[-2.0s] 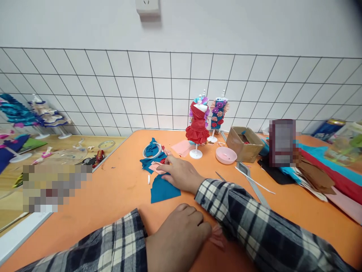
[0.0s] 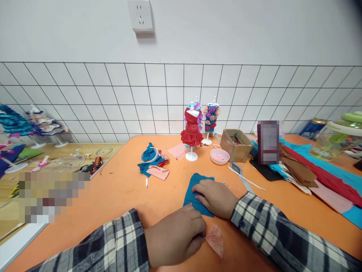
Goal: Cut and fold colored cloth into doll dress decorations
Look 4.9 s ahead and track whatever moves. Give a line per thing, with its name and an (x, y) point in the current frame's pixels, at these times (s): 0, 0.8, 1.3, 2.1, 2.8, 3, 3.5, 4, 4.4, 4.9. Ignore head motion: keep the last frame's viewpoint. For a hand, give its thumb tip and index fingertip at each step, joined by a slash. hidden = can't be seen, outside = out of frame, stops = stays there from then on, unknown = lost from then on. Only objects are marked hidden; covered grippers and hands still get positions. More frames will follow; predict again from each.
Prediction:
teal cloth piece: (196, 193) (191, 183) (193, 179) (192, 183) (194, 183) (197, 184) (197, 185) (195, 186) (196, 188) (197, 192)
pleated pink cloth piece: (214, 240) (211, 232) (206, 216) hidden hidden hidden hidden hidden hidden hidden
left hand: (201, 238)/(201, 242) (200, 231)/(199, 236) (198, 211)/(198, 217) (196, 210)/(196, 213) (195, 209)/(193, 214) (194, 208)/(194, 212) (195, 206)/(194, 211) (194, 204)/(192, 209) stops
right hand: (196, 192)/(194, 190) (198, 196)/(196, 197) (200, 201)/(198, 204) (199, 208)/(203, 211) (198, 206)/(200, 209) (198, 206)/(200, 206) (200, 204)/(203, 208) (200, 204)/(203, 206) stops

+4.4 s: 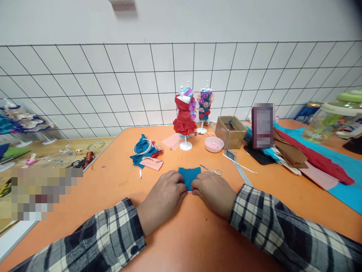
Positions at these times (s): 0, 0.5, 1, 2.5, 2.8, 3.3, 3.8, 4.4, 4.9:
teal cloth piece: (189, 177) (190, 181) (188, 185) hidden hidden (188, 165) (187, 165) (190, 168) (193, 173)
pleated pink cloth piece: hidden hidden hidden hidden hidden (182, 173) (185, 172) (192, 175) (196, 180)
left hand: (187, 190)/(186, 196) (187, 191)/(185, 196) (186, 189)/(186, 194) (185, 189)/(187, 191) (185, 190)/(187, 194) (183, 177)/(181, 179) (183, 177)/(180, 182) (185, 179)/(186, 181) (188, 184)/(191, 184)
right hand: (192, 191)/(195, 193) (193, 191)/(196, 192) (193, 191)/(196, 190) (193, 188)/(195, 193) (189, 190)/(189, 190) (241, 163)/(242, 166) (236, 166)/(237, 167) (195, 192)/(187, 196) (189, 184)/(192, 190)

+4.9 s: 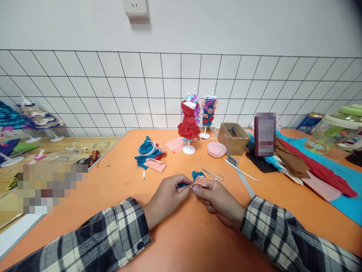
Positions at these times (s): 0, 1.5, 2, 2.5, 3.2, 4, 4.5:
teal cloth piece: (196, 176) (201, 179) (201, 216) (185, 194) (186, 173) (196, 181) (201, 191)
pleated pink cloth piece: (199, 183) (199, 190) (202, 229) (199, 210) (190, 183) (197, 192) (194, 180)
left hand: (191, 187)/(194, 187) (193, 186)/(194, 189) (193, 219)/(193, 205) (189, 201)/(191, 190) (189, 184)/(179, 180) (193, 195)/(192, 188) (197, 194)/(196, 196)
right hand: (193, 187)/(195, 193) (197, 195)/(196, 196) (197, 205)/(197, 209) (195, 197)/(199, 201) (199, 188)/(192, 187) (192, 196)/(197, 195) (195, 188)/(199, 186)

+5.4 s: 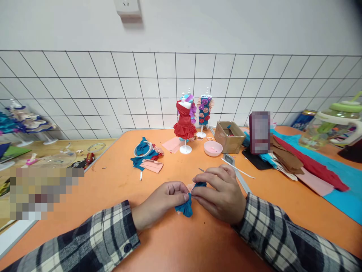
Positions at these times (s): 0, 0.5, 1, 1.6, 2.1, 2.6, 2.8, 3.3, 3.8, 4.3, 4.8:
teal cloth piece: (188, 202) (195, 193) (188, 195) (184, 190) (187, 189) (187, 194) (187, 194) (187, 180) (187, 195) (181, 192) (180, 196)
pleated pink cloth piece: (190, 187) (189, 187) (186, 184) (181, 179) (183, 178) (186, 182) (187, 182) (187, 173) (196, 192) (192, 190) (191, 194)
left hand: (192, 197)/(189, 199) (186, 197)/(190, 199) (191, 191)/(187, 196) (186, 185)/(187, 186) (187, 185)/(186, 186) (190, 187)/(190, 188) (188, 186)/(188, 187) (183, 180)/(185, 178) (192, 195)/(187, 185) (188, 187)/(181, 185) (188, 189)/(181, 185)
right hand: (197, 192)/(194, 193) (201, 187)/(194, 168) (194, 184)/(195, 181) (198, 183)/(194, 171) (192, 191)/(191, 183) (192, 185)/(193, 186) (192, 187)/(192, 187) (199, 176)/(197, 175) (192, 188)/(190, 184) (195, 185)/(189, 177) (194, 190)/(187, 182)

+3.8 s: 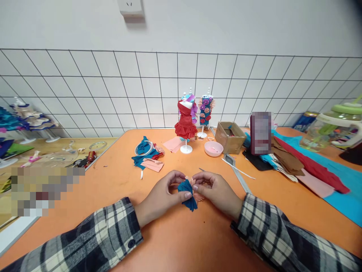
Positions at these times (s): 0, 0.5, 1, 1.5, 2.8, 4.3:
teal cloth piece: (187, 193) (181, 191) (180, 195) (182, 184) (182, 183) (185, 177)
pleated pink cloth piece: (196, 191) (192, 189) (191, 193) (192, 192) (186, 196) (191, 191)
left hand: (193, 194)/(187, 184) (188, 186)/(181, 184) (188, 187)/(181, 184) (193, 193)/(184, 179) (189, 185)/(186, 186) (187, 182)/(187, 179)
right hand: (192, 187)/(191, 183) (195, 184)/(190, 176) (194, 189)/(188, 181) (192, 187)/(191, 183) (192, 187)/(193, 183) (192, 188)/(190, 179)

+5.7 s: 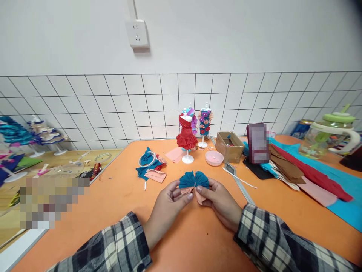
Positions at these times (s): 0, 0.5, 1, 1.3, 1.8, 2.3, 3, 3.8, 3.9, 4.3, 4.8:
teal cloth piece: (194, 181) (206, 169) (209, 168) (208, 174) (190, 144) (187, 143) (185, 145) (191, 146) (188, 146) (191, 147) (188, 145)
pleated pink cloth piece: (196, 194) (209, 183) (210, 182) (209, 186) (191, 156) (187, 155) (189, 156) (196, 157) stops
mini mannequin in red dress: (187, 134) (186, 134) (185, 136) (182, 145) (186, 155) (185, 153) (185, 153) (188, 155) stops
left hand: (193, 194)/(189, 182) (190, 173)/(192, 166) (193, 177)/(190, 171) (193, 186)/(190, 182) (195, 201)/(196, 195) unknown
right hand: (198, 187)/(197, 189) (211, 173)/(208, 174) (212, 175)/(212, 174) (211, 180)/(211, 179) (194, 152)/(193, 150) (190, 149)/(188, 143) (189, 148)/(190, 147) (195, 148)/(194, 138) (195, 147)/(194, 139) (192, 147)/(195, 138) (198, 142)/(201, 143)

